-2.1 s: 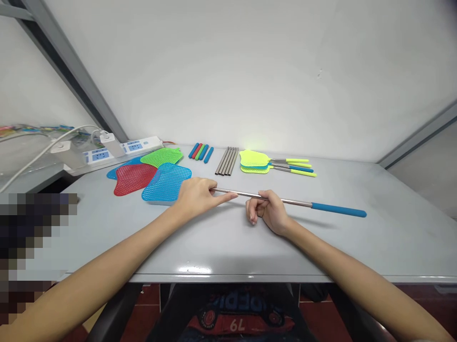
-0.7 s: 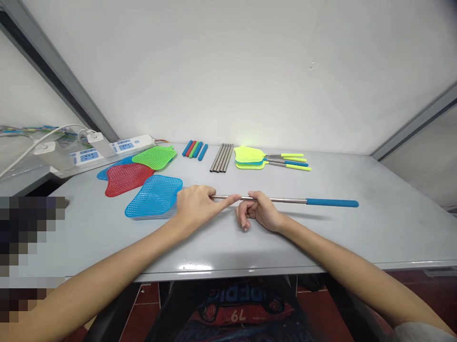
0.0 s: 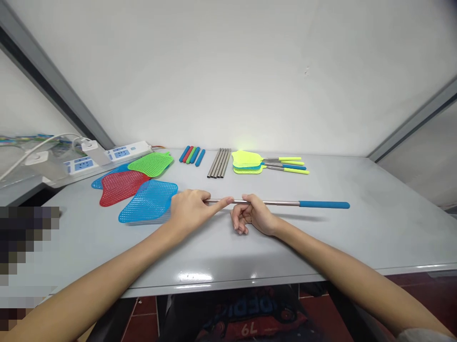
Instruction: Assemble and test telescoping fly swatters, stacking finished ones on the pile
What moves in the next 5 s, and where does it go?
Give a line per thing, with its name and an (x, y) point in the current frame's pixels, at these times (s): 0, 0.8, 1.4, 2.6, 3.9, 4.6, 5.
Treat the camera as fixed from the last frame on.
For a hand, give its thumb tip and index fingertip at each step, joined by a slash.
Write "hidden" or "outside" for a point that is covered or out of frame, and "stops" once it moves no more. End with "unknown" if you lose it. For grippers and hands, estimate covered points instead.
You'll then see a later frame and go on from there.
blue telescoping fly swatter: (236, 201) (235, 205) (237, 203) (232, 194) (235, 187) (239, 202) (232, 204)
left hand: (228, 200)/(202, 213) (230, 203)/(211, 216) (228, 200)/(209, 214) (229, 199)/(225, 196) (172, 168)/(189, 168) (183, 182)/(193, 190) (185, 182)/(189, 192)
right hand: (242, 197)/(238, 225) (242, 198)/(241, 229) (242, 195)/(236, 224) (246, 191)/(236, 203) (251, 187)/(247, 202) (242, 198)/(230, 233) (239, 198)/(218, 208)

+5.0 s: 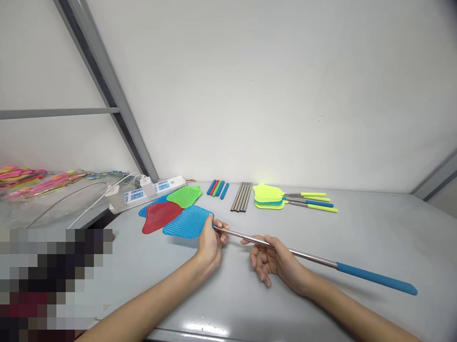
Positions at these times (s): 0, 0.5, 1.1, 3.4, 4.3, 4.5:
blue telescoping fly swatter: (258, 241) (262, 242) (264, 243) (254, 239) (264, 212) (267, 208)
left hand: (216, 215)/(219, 225) (219, 214)/(229, 227) (220, 219)/(233, 231) (235, 226)/(242, 225) (222, 200)/(237, 207) (232, 195)/(241, 202)
right hand: (265, 236)/(244, 245) (268, 237)/(247, 263) (269, 238)/(258, 272) (268, 226)/(250, 248) (271, 208)/(261, 211) (275, 202)/(269, 207)

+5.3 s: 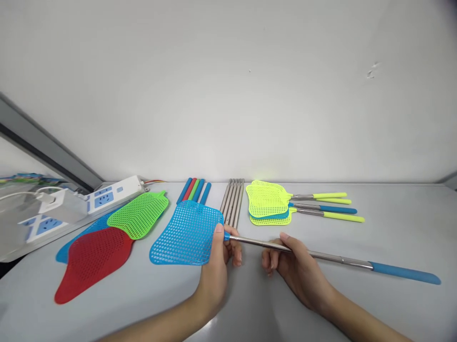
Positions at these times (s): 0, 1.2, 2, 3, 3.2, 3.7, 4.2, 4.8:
blue telescoping fly swatter: (274, 246) (270, 260) (274, 259) (281, 268) (282, 272) (284, 276) (284, 282) (292, 274)
left hand: (220, 227)/(236, 237) (213, 233)/(235, 244) (220, 239)/(246, 241) (229, 252)/(261, 256) (235, 256)/(266, 261) (242, 259)/(272, 262) (245, 266)/(273, 264) (243, 258)/(271, 251)
right hand: (281, 235)/(279, 270) (277, 246)/(270, 291) (278, 245)/(270, 291) (277, 249)/(264, 298) (280, 250)/(264, 311) (280, 252)/(262, 315) (278, 255)/(261, 324) (272, 252)/(259, 299)

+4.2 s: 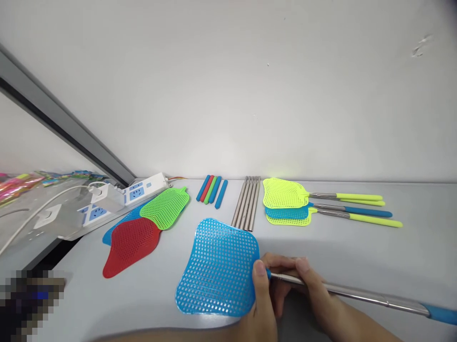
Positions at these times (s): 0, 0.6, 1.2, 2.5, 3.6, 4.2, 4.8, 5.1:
blue telescoping fly swatter: (303, 283) (313, 276) (322, 284) (297, 269) (283, 255) (298, 287) (291, 302) (280, 297)
left hand: (263, 263)/(291, 264) (261, 254)/(289, 251) (252, 243)/(277, 237) unknown
right hand: (298, 256)/(279, 321) (292, 252)/(277, 296) (328, 267)/(332, 303) (302, 257)/(306, 295) (343, 223)/(347, 248) (351, 240)/(347, 264) (353, 263)/(360, 299) (337, 265)/(348, 302)

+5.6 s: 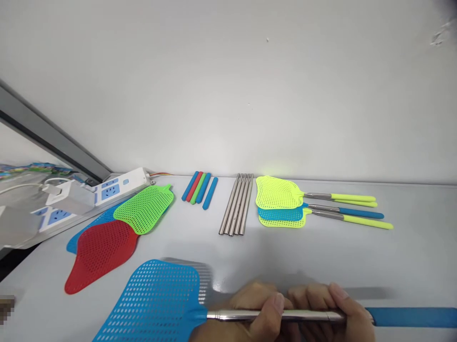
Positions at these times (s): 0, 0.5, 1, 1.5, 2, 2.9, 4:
blue telescoping fly swatter: (271, 314) (270, 313) (268, 301) (268, 299) (269, 299) (259, 256) (260, 261)
left hand: (280, 300)/(288, 338) (283, 302)/(297, 336) (280, 283)/(282, 321) (277, 283)/(279, 302) unknown
right hand: (330, 284)/(334, 325) (311, 287)/(311, 323) (308, 272)/(312, 326) (307, 269)/(311, 315) (308, 269)/(309, 316) (292, 268)/(298, 317) (301, 267)/(298, 320)

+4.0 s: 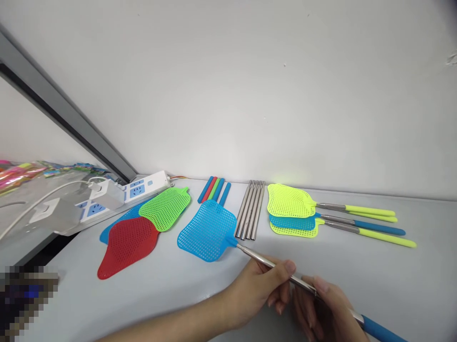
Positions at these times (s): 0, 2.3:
blue telescoping fly swatter: (272, 265) (279, 322)
left hand: (292, 261)/(286, 303) (316, 322)/outside
right hand: (314, 275)/(311, 329) (322, 281)/(332, 333)

